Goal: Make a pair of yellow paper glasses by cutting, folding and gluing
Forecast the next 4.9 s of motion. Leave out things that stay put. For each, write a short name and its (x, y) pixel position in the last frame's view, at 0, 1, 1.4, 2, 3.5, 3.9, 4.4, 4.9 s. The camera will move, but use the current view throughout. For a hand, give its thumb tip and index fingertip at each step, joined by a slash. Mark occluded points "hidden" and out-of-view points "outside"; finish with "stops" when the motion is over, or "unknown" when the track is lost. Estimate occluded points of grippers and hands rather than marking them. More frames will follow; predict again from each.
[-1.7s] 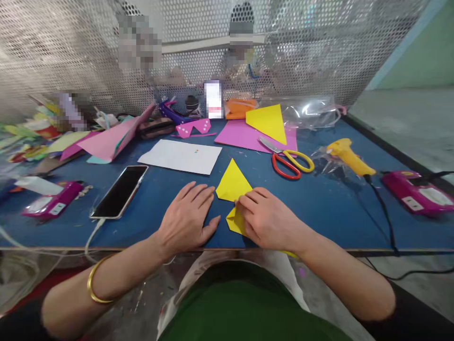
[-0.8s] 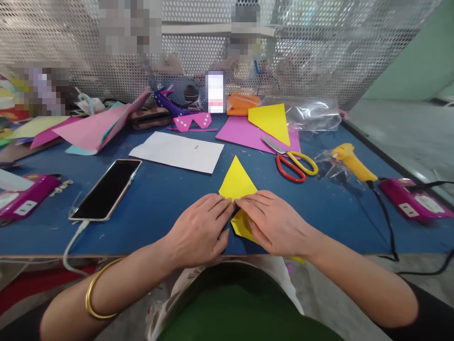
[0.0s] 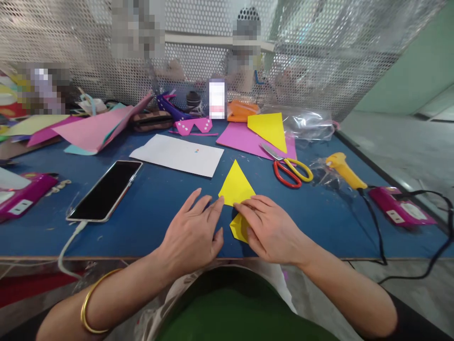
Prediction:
left hand: (222, 224)/(226, 199) (227, 228)/(230, 206) (225, 227)/(230, 206) (229, 224)/(231, 201) (241, 233)/(226, 201) (239, 230)/(228, 205) (238, 241)/(234, 209) (242, 247)/(235, 208)
right hand: (246, 229)/(234, 207) (249, 227)/(236, 209) (248, 228)/(235, 208) (250, 226)/(235, 208) (251, 228)/(237, 209) (252, 229)/(237, 209) (271, 204)/(259, 188) (341, 173)/(342, 172)

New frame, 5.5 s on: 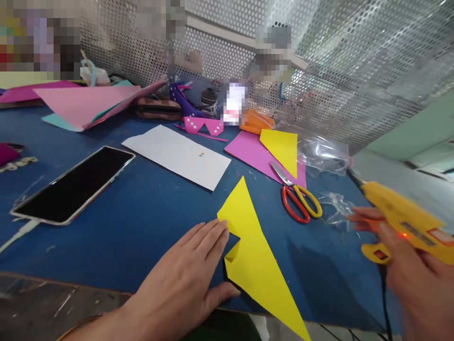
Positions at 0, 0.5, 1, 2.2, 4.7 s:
yellow hot glue gun: (320, 210) (280, 216) (277, 224) (277, 224) (285, 222)
left hand: (238, 289)/(232, 233) (235, 290)/(229, 241) (227, 279)/(227, 243) (224, 284)/(228, 236) (210, 265)/(227, 244)

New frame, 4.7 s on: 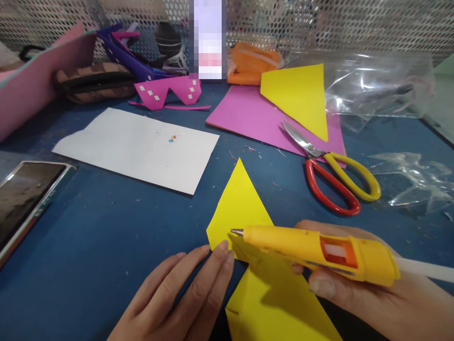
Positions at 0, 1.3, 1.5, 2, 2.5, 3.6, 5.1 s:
yellow hot glue gun: (326, 252) (334, 227) (332, 225) (320, 219) (329, 224) outside outside
left hand: (207, 308)/(227, 271) (234, 333)/(237, 262) (235, 331)/(236, 259) outside/(236, 260) outside/(247, 291) outside/(251, 313) outside/(246, 302)
right hand: (300, 273)/(303, 274) (328, 238)/(300, 250) (327, 239)/(297, 243) (314, 232)/(291, 240) (320, 240)/(294, 244) unknown

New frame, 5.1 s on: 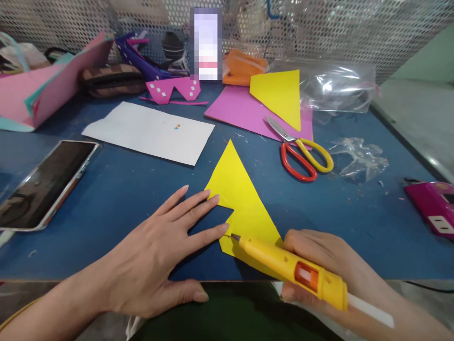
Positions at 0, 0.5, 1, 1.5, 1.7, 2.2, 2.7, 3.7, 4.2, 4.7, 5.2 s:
yellow hot glue gun: (297, 268) (297, 278) (286, 283) (285, 284) (287, 283) (294, 278) (301, 280) (367, 145) (380, 154) stops
left hand: (203, 291)/(229, 227) (200, 290)/(227, 226) (210, 293)/(228, 225) (209, 289)/(229, 224) (208, 290)/(229, 224) (201, 281)/(230, 233) (203, 280)/(231, 236) (194, 261)/(220, 234) (197, 284)/(228, 241) (197, 276)/(228, 237) (195, 270)/(226, 236)
right hand: (271, 288)/(298, 278) (271, 293)/(295, 280) (263, 298)/(285, 279) (266, 291)/(287, 279) (264, 292)/(288, 280) (270, 289)/(293, 280) (275, 298)/(294, 283) (359, 153)/(369, 143) (287, 202)/(277, 193) (253, 232)/(229, 230) (248, 235)/(231, 233)

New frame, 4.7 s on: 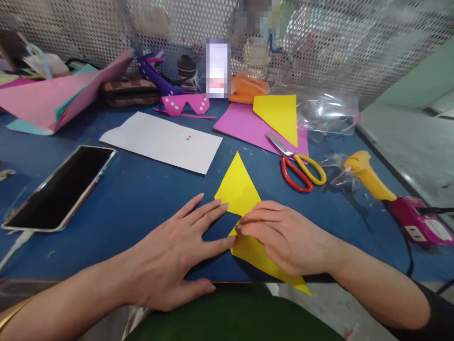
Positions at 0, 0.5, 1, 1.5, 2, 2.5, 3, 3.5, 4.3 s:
left hand: (208, 278)/(238, 241) (207, 272)/(236, 240) (205, 275)/(234, 241) (207, 274)/(234, 243) (207, 275)/(235, 243) (207, 275)/(235, 243) (202, 273)/(237, 242) (197, 271)/(235, 243) (203, 275)/(234, 244)
right hand: (262, 236)/(240, 234) (258, 238)/(241, 237) (258, 226)/(238, 211) (237, 244)/(226, 209) (260, 295)/(243, 248) (277, 275)/(239, 242) (276, 288)/(240, 236) (247, 277)/(228, 208) (265, 267)/(241, 230)

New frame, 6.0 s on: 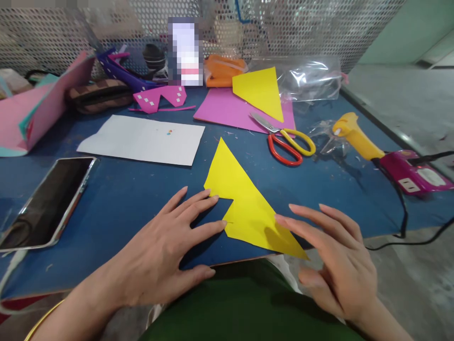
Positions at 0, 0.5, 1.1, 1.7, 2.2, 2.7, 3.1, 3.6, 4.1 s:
yellow paper glasses cutout: (247, 199) (247, 199) (247, 199) (247, 199) (247, 199) (247, 199) (247, 199) (239, 194) (239, 120)
left hand: (206, 261)/(228, 227) (209, 274)/(224, 218) (209, 265)/(234, 224) (205, 255)/(232, 226) (210, 264)/(232, 226) (225, 275)/(224, 201) (221, 247)/(220, 192) (218, 188)/(212, 175) (211, 131)/(210, 132)
right hand: (297, 282)/(283, 221) (281, 272)/(271, 226) (275, 264)/(272, 225) (276, 265)/(272, 225) (274, 266)/(271, 227) (275, 266)/(272, 225) (270, 249)/(269, 227) (273, 252)/(255, 239) (272, 170)/(266, 152)

